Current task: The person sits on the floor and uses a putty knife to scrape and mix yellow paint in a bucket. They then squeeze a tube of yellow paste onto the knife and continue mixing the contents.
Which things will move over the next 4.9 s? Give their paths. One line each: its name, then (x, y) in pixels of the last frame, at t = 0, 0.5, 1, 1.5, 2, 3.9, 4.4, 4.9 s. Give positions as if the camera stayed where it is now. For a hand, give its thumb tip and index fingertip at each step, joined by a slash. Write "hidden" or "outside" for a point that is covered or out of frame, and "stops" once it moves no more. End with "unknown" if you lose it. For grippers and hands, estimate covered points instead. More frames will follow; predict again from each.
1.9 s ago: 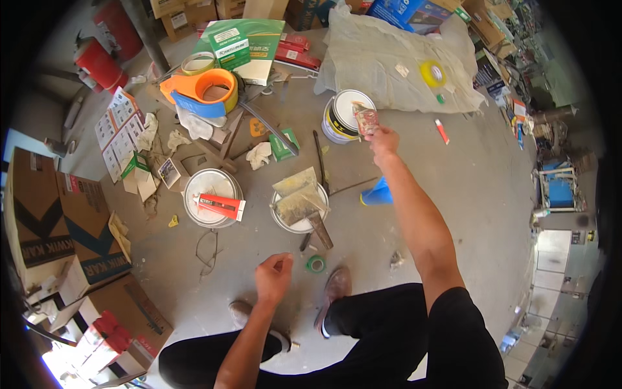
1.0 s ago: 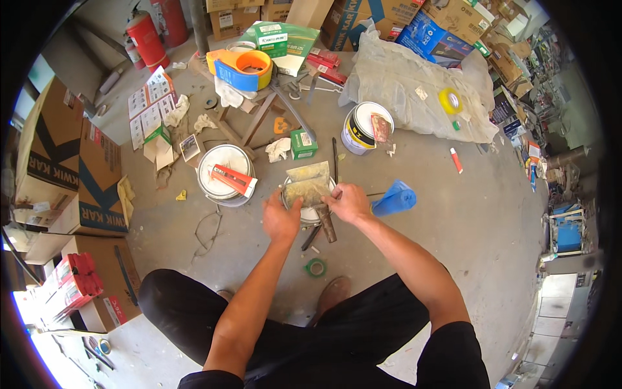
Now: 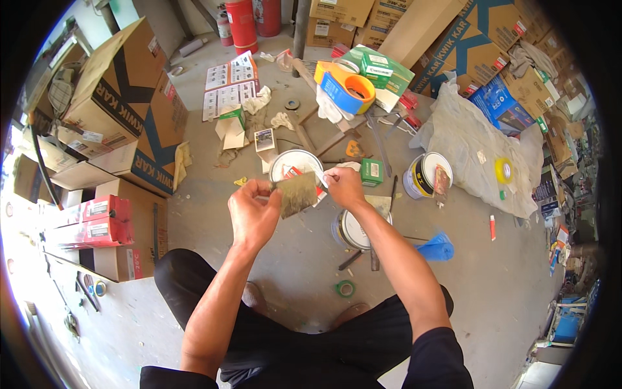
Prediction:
rectangular metal scraper plate: (296, 194) (309, 193) (324, 238) (327, 234) (322, 232) (326, 204) (312, 200) (318, 212)
thin narrow metal blade: (324, 179) (353, 179) (332, 205) (338, 196) (337, 193) (340, 207) (373, 184) (365, 185)
left hand: (277, 191)/(273, 193) (288, 200)/(282, 208) (319, 235)/(324, 234) (323, 235)/(314, 253) (316, 236)/(307, 255) (280, 204)/(276, 205) (302, 214)/(307, 207) (300, 217)/(310, 210)
right hand: (327, 177)/(326, 177) (358, 191)/(358, 193) (340, 212)/(342, 215) (343, 211)/(347, 212) (343, 209)/(347, 211) (352, 212)/(348, 218) (376, 196)/(370, 202) (372, 199)/(373, 201)

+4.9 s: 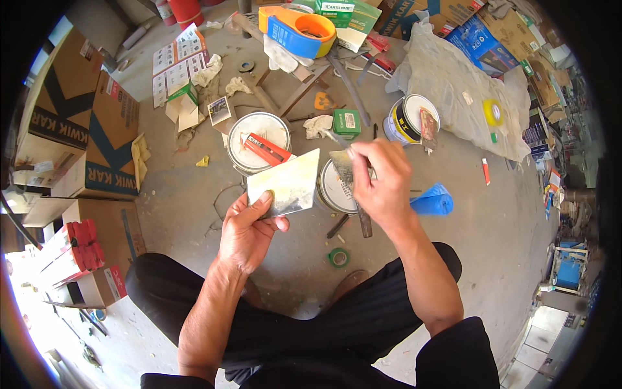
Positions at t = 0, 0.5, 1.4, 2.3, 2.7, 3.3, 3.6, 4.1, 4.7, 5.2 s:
rectangular metal scraper plate: (285, 185) (287, 188) (289, 185) (289, 190) (291, 200) (291, 199) (289, 200) (286, 184) (278, 178) (282, 179)
thin narrow metal blade: (339, 141) (332, 147) (278, 192) hidden hidden hidden hidden hidden (333, 142) (323, 168)
left hand: (265, 194)/(277, 183) (264, 198)/(276, 196) (290, 205)/(299, 202) (292, 212)/(300, 203) (295, 218)/(299, 221) (293, 220)/(294, 228) (293, 216)/(295, 228) (285, 208)/(294, 206) (265, 199)/(280, 185) (258, 197)/(274, 182)
right hand: (352, 157)/(353, 160) (341, 166)/(344, 168) (304, 197)/(297, 193) (316, 180)/(312, 178) (304, 204)/(293, 199) (299, 218)/(291, 209) (302, 208)/(291, 202) (310, 190)/(308, 189) (346, 156)/(343, 152) (338, 170)/(334, 168)

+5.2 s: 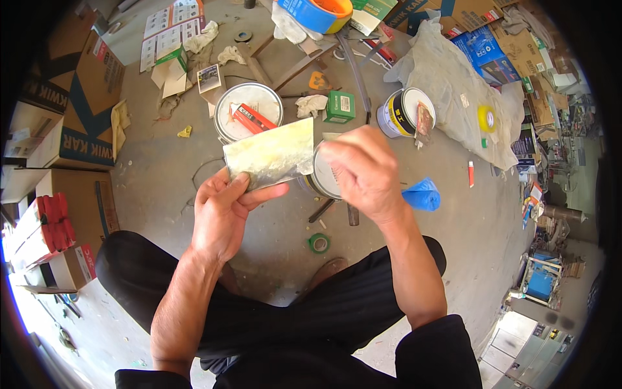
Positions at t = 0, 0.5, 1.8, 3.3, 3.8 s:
rectangular metal scraper plate: (271, 155) (278, 158) (271, 160) (287, 165) (276, 148)
thin narrow metal blade: (319, 146) (326, 123) (302, 143) hidden (341, 129)
left hand: (243, 172)/(261, 157) (250, 179)/(270, 170) (262, 172)/(265, 166) (276, 186)/(288, 184) (247, 163)/(259, 165)
right hand: (335, 150)/(332, 147) (340, 141)/(341, 138) (326, 155)/(327, 151) (315, 171)/(311, 169) (354, 143)/(354, 144)

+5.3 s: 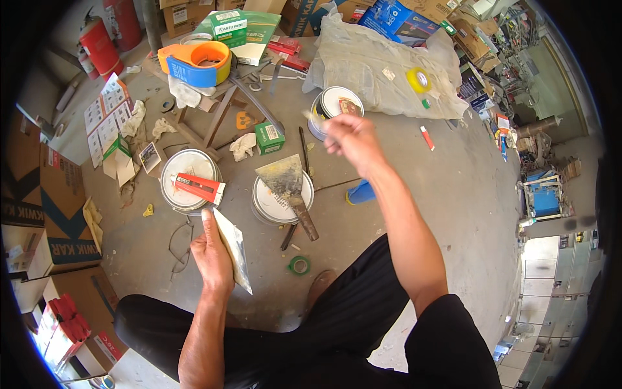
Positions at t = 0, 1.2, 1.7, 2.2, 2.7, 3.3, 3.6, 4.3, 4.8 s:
rectangular metal scraper plate: (232, 248) (296, 220) (309, 150) (212, 290) (204, 305) (183, 290) (193, 330) (190, 332) (204, 339)
wooden-handled putty knife: (290, 191) (290, 191) (275, 185) (198, 257) (195, 283) (211, 302) (197, 289) (195, 295) (187, 316)
left hand: (206, 210)/(227, 239) (268, 205)/(281, 216) (297, 209)/(275, 202) (233, 289)/(223, 280) (221, 313)/(195, 295) (236, 311)/(241, 316) (239, 312)/(243, 316) (236, 311)/(239, 314) (215, 325)/(224, 317)
right hand: (325, 126)/(322, 132) (294, 205)/(297, 213) (324, 135)/(313, 140) (235, 287)/(209, 291) (210, 297)/(193, 295) (206, 301)/(185, 301) (212, 319)/(190, 319) (211, 324)/(191, 319) (213, 320)/(196, 320)

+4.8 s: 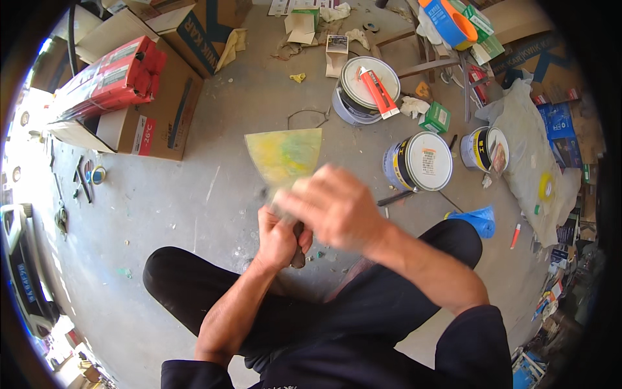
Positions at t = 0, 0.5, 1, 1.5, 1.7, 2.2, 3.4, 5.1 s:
rectangular metal scraper plate: (282, 199) (288, 193) (315, 152) (263, 194) (261, 193) (278, 178) (345, 134) (350, 159)
wooden-handled putty knife: (285, 167) (290, 163) (291, 177) (295, 162) (297, 162) (284, 163) (326, 203) (330, 186)
left hand: (297, 199)/(312, 202) (282, 193)/(299, 201) (309, 204)/(301, 232) (314, 213)/(319, 232) (312, 209)/(321, 234) (313, 211)/(321, 226) (305, 220)/(309, 216) (291, 207)/(297, 190)
right hand: (312, 191)/(299, 175) (319, 184)/(302, 170) (330, 165)/(310, 143) (293, 199)/(273, 172) (294, 196)/(276, 165) (304, 190)/(290, 163) (361, 148)/(353, 137) (374, 149)/(379, 151)

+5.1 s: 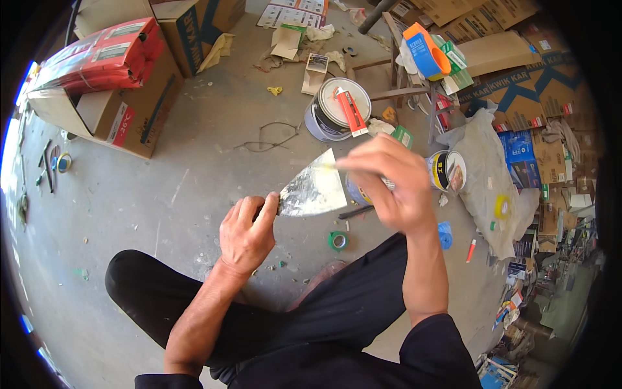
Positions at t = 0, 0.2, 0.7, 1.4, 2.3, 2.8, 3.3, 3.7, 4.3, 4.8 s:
rectangular metal scraper plate: (332, 166) (352, 151) (299, 187) (305, 158) (258, 193) (260, 188) (284, 143) (247, 198) (305, 141) (282, 190)
wooden-handled putty knife: (308, 192) (264, 166) (235, 155) (264, 173) (279, 161) (266, 163) (269, 183) (274, 165) (260, 180) (202, 156)
left hand: (266, 211)/(275, 194) (270, 198)/(265, 189) (282, 181)/(277, 194) (296, 199)/(293, 207) (289, 211)/(287, 214) (287, 202)/(280, 216) (285, 206)/(279, 228) (290, 214)/(290, 233) (284, 208)/(278, 229) (250, 158)/(251, 171)
right hand: (356, 159)/(359, 161) (357, 143)/(370, 159) (303, 166)/(301, 182) (313, 165)/(307, 157) (287, 196)/(267, 183) (291, 191)/(270, 180) (300, 178)/(276, 159) (280, 198)/(260, 179) (315, 156)/(309, 146) (281, 178)/(273, 185)

